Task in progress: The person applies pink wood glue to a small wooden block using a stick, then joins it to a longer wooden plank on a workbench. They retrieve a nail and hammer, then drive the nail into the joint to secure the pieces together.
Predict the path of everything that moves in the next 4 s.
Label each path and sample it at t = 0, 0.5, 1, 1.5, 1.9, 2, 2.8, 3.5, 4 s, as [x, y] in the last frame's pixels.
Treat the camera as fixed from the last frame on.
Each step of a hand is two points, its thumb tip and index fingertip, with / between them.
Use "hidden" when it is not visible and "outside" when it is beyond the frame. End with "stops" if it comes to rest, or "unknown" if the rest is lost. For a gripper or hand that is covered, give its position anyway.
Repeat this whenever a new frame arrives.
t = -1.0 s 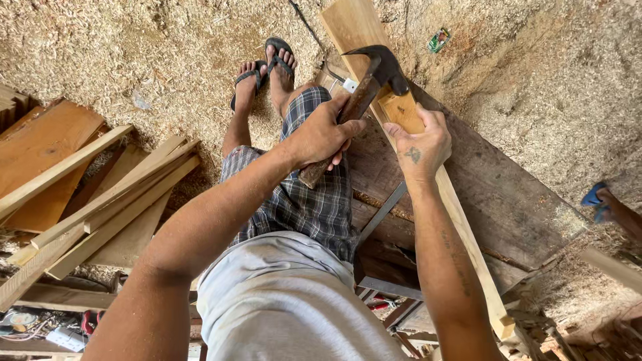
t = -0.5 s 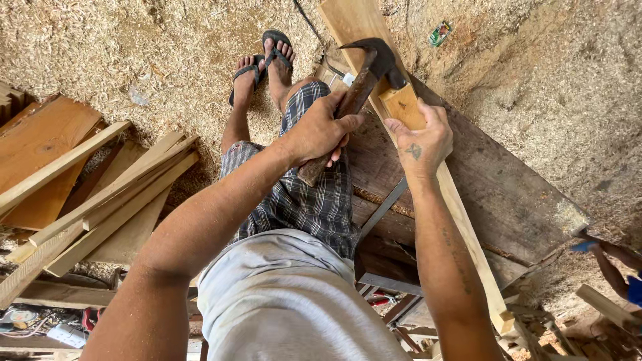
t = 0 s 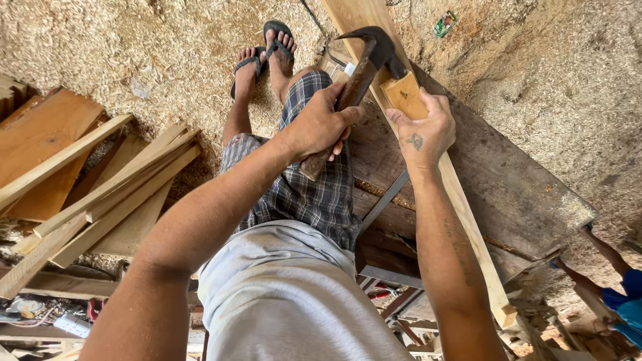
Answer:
claw hammer with wooden handle: [358, 83] [391, 133] [398, 140] [388, 119] [379, 128] [353, 133] [341, 167] stops
left hand: [360, 111]/[360, 94] [378, 179]/[367, 152] [390, 177]/[372, 167] [374, 158]/[355, 154] [369, 156]/[351, 149] [342, 176]/[325, 173] [336, 192]/[316, 196] stops
right hand: [385, 110]/[417, 91] [398, 111]/[422, 99] [393, 114]/[419, 98] [395, 110]/[423, 96] [401, 109]/[423, 95] [396, 126]/[425, 104] [403, 137]/[434, 121] [399, 140]/[433, 124] [399, 141]/[432, 122]

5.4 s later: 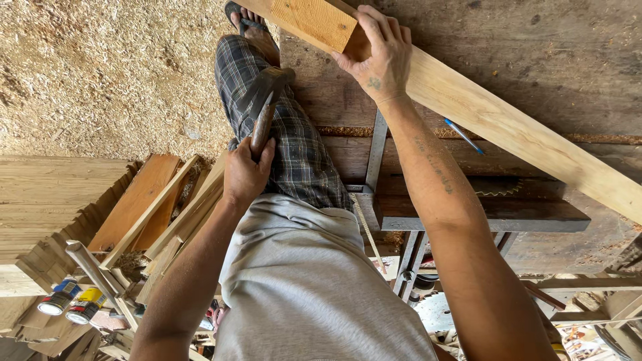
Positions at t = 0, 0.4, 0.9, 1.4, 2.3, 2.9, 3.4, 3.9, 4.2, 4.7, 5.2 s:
claw hammer with wooden handle: [266, 112] [277, 100] [309, 67] [314, 62] [241, 76] [293, 57] [194, 87] [274, 101] [310, 126] [317, 135] [317, 135]
left hand: [272, 141]/[262, 158] [286, 130]/[273, 147] [310, 108]/[297, 115] [312, 107]/[300, 110] [298, 126]/[291, 127] [276, 81]/[259, 83] [149, 76]/[147, 75] [237, 101]/[245, 86] [285, 137]/[296, 121] [277, 207]/[280, 205] [250, 236]/[261, 224]
right hand: [329, 57]/[357, 13] [330, 57]/[358, 15] [335, 53]/[362, 13] [334, 53]/[361, 10] [334, 55]/[358, 13] [335, 45]/outside [313, 108]/[328, 101] [250, 198]/[252, 200] [214, 234]/[212, 231] [143, 204]/[135, 194] [173, 305]/[172, 302]

